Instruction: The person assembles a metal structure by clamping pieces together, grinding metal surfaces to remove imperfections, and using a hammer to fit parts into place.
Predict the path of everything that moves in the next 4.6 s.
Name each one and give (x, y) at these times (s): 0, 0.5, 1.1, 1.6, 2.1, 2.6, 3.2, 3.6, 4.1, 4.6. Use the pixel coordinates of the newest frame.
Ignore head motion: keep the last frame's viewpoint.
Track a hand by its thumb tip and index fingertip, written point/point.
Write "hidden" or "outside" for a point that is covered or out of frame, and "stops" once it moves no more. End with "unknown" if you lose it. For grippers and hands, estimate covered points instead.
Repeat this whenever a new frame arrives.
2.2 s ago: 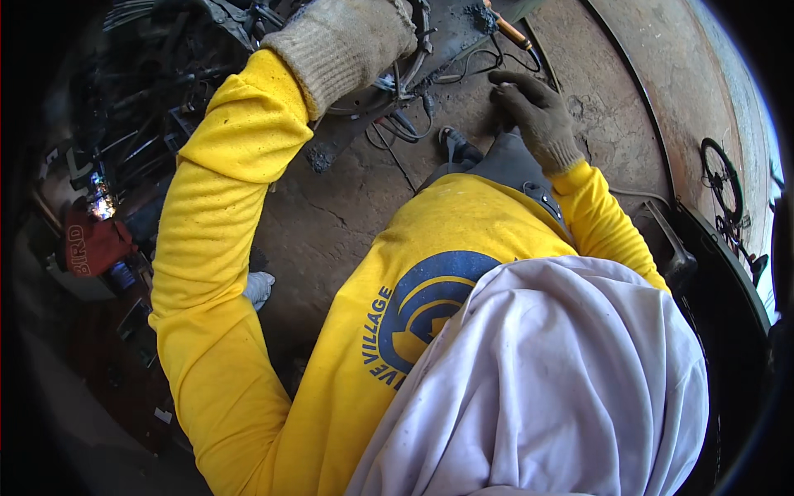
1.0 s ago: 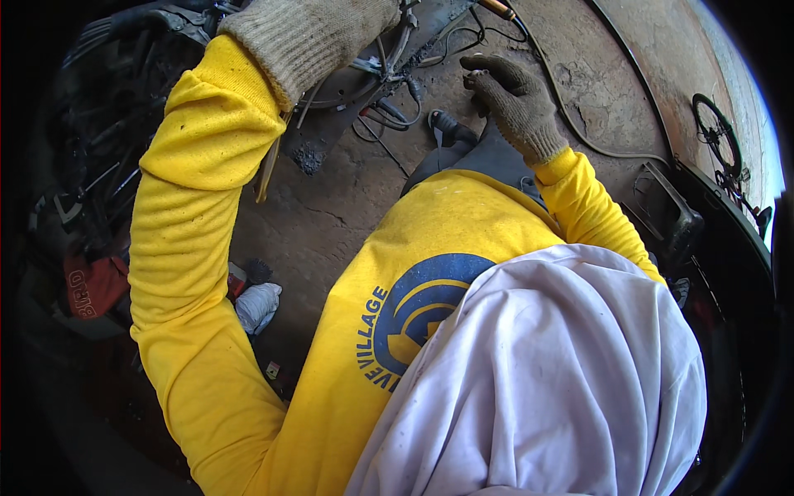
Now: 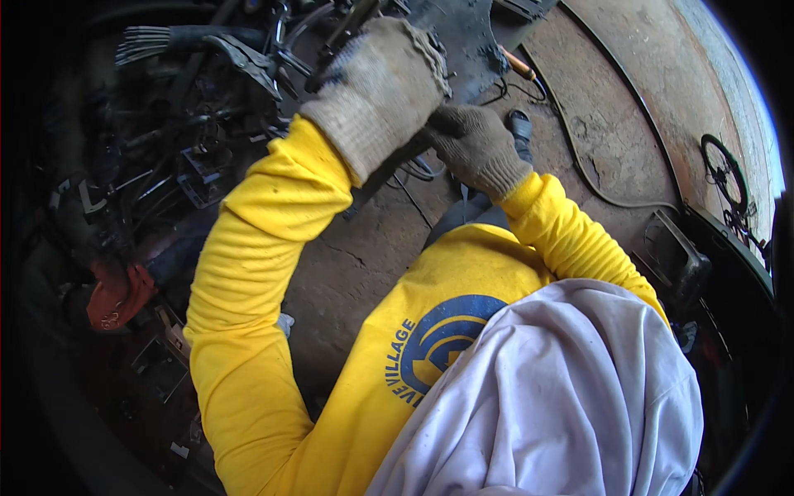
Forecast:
thin curved metal rod: hidden hidden (412, 85) (408, 78) (414, 89) (414, 82) (414, 83) (417, 93) (420, 102) (422, 103)
white chalk stick: hidden hidden hidden hidden (483, 109) (439, 86) (435, 87) (473, 106) (498, 103) (447, 93)
left hand: (402, 90)/(403, 79) (404, 97)/(414, 85) (382, 48)/(409, 35) (382, 37)/(388, 31) (393, 48)/(393, 38) (388, 48)/(395, 36) (385, 53)/(389, 44) (380, 55)/(384, 44) (402, 44)/(403, 35) (394, 48)/(397, 36)
right hand: (424, 128)/(425, 115) (423, 133)/(423, 123) (416, 130)/(416, 122) (411, 126)/(415, 113) (473, 116)/(466, 100) (418, 118)/(422, 104) (420, 116)/(426, 107) (467, 116)/(457, 99) (474, 129)/(471, 109) (440, 128)/(428, 113)

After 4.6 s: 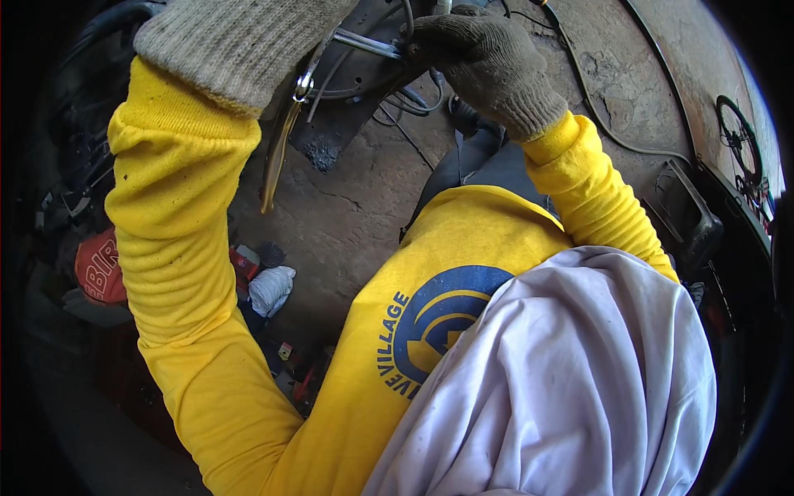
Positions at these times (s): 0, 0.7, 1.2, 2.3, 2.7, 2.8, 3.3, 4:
thin curved metal rod: (408, 15) (408, 21) (406, 15) outside outside outside outside hidden
white chalk stick: (443, 7) (517, 10) (539, 20) outside outside outside outside hidden
left hand: outside outside outside (363, 24)/outside (358, 43)/outside (364, 48)/outside (369, 37)/outside (343, 21)/outside
right hand: (436, 50)/(419, 33) (496, 37)/(481, 20) (521, 42)/(508, 19) unknown

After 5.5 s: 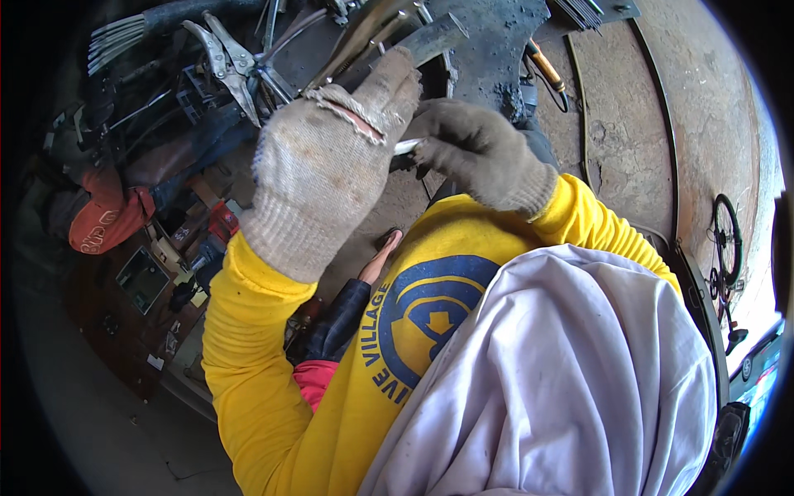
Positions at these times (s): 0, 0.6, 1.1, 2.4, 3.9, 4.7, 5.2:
thin curved metal rod: hidden (409, 142) (407, 143) hidden (417, 150) (404, 167) (389, 174)
left hand: (370, 127)/(425, 81) (366, 112)/(435, 87) (356, 111)/(424, 85) (379, 142)/(410, 92) (360, 89)/(401, 61) (354, 115)/(384, 81) (377, 115)/(392, 76)
right hand: (420, 152)/(410, 138) (472, 166)/(464, 155) (418, 158)/(417, 137) (415, 173)/(419, 162) (429, 156)/(424, 140) (421, 164)/(413, 149) (449, 159)/(437, 140)

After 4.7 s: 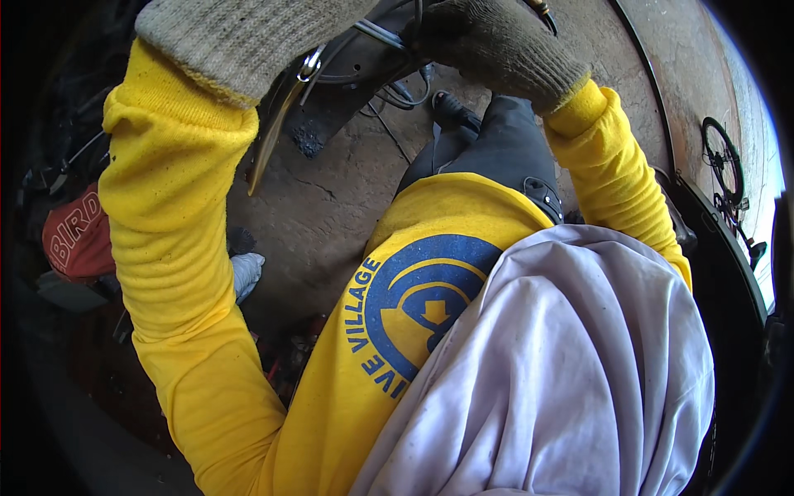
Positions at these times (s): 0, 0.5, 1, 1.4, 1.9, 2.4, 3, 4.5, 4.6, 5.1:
thin curved metal rod: (418, 15) (398, 22) (430, 9) (426, 0) outside outside hidden outside outside outside
white chalk stick: hidden hidden (526, 54) (531, 32) outside outside outside hidden hidden outside
left hand: outside outside outside outside (348, 5)/outside (355, 39)/outside (330, 39)/outside (346, 48)/(345, 11) (339, 29)/outside (341, 56)/(335, 8)
right hand: (430, 43)/(414, 37) (467, 26)/(444, 17) (532, 61)/(514, 41) (540, 43)/(524, 23) outside unknown

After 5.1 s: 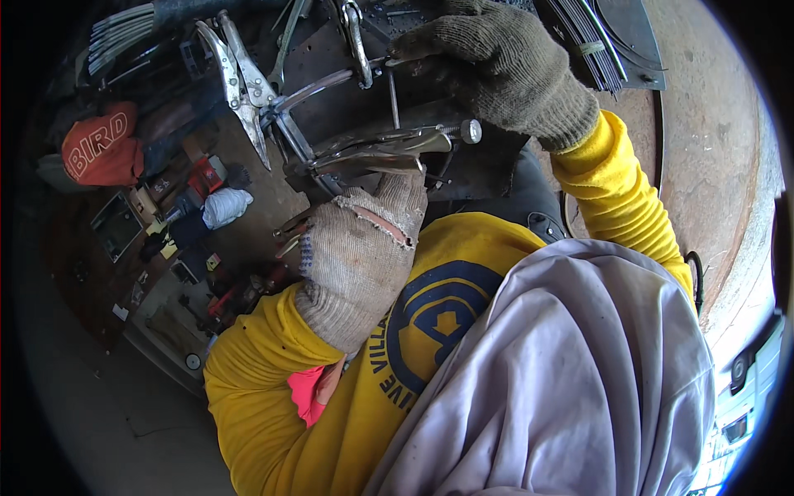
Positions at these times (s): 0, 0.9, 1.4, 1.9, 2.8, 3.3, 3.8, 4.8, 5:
orange angle grinder: (565, 139) (565, 139) (565, 139) (565, 139) (565, 139) (565, 139) (565, 139) (546, 55) (567, 58)
thin curved metal rod: (447, 162) (451, 169) (450, 166) (450, 151) (487, 144) (531, 168) (528, 95) (535, 104) (535, 104)
white chalk stick: (398, 61) (459, 32) hidden hidden hidden hidden hidden hidden hidden
left hand: (395, 212)/(405, 165) (407, 210)/(417, 162) (398, 211)/(414, 161) (393, 205)/(407, 163) (452, 245)/(456, 213) (471, 190)/(468, 187) (485, 120)/(481, 107) (517, 198)/(515, 169) (518, 209)/(518, 181)
right hand: (436, 78)/(411, 47) (484, 45)/(470, 14) (451, 44)/(437, 5) (458, 109)/(451, 82) (474, 179)/(457, 149) (539, 203)/(533, 166) (588, 168)/(580, 165) (562, 127)/(569, 117) (574, 140)/(585, 134)

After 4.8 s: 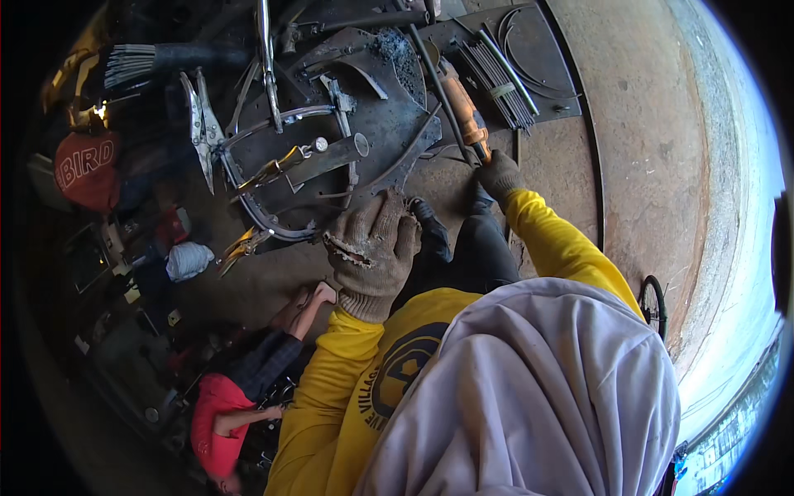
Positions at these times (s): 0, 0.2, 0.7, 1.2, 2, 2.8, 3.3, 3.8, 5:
orange angle grinder: (460, 105) (479, 107) (590, 185) (623, 307) (606, 279) (554, 278) (525, 286) (563, 227) (546, 220)
thin curved metal rod: (414, 139) (414, 139) (414, 139) (414, 139) (414, 139) (423, 120) (452, 129) (438, 147) (439, 147)
left hand: (406, 219)/(397, 191) (410, 229)/(403, 202) (574, 253)/(561, 186) (589, 262)/(593, 199) (589, 236)/(589, 181) (444, 173)/(435, 145) (411, 155)/(416, 135) (408, 163)/(407, 137) (419, 169)/(418, 140)
right hand: (480, 170)/(489, 161) (491, 179)/(503, 173) (530, 229)/(554, 215) (519, 289)/(522, 234) (574, 259)/(583, 178) (569, 195)/(582, 155) (546, 212)/(560, 180) (552, 180)/(561, 154) (522, 198)/(525, 161)

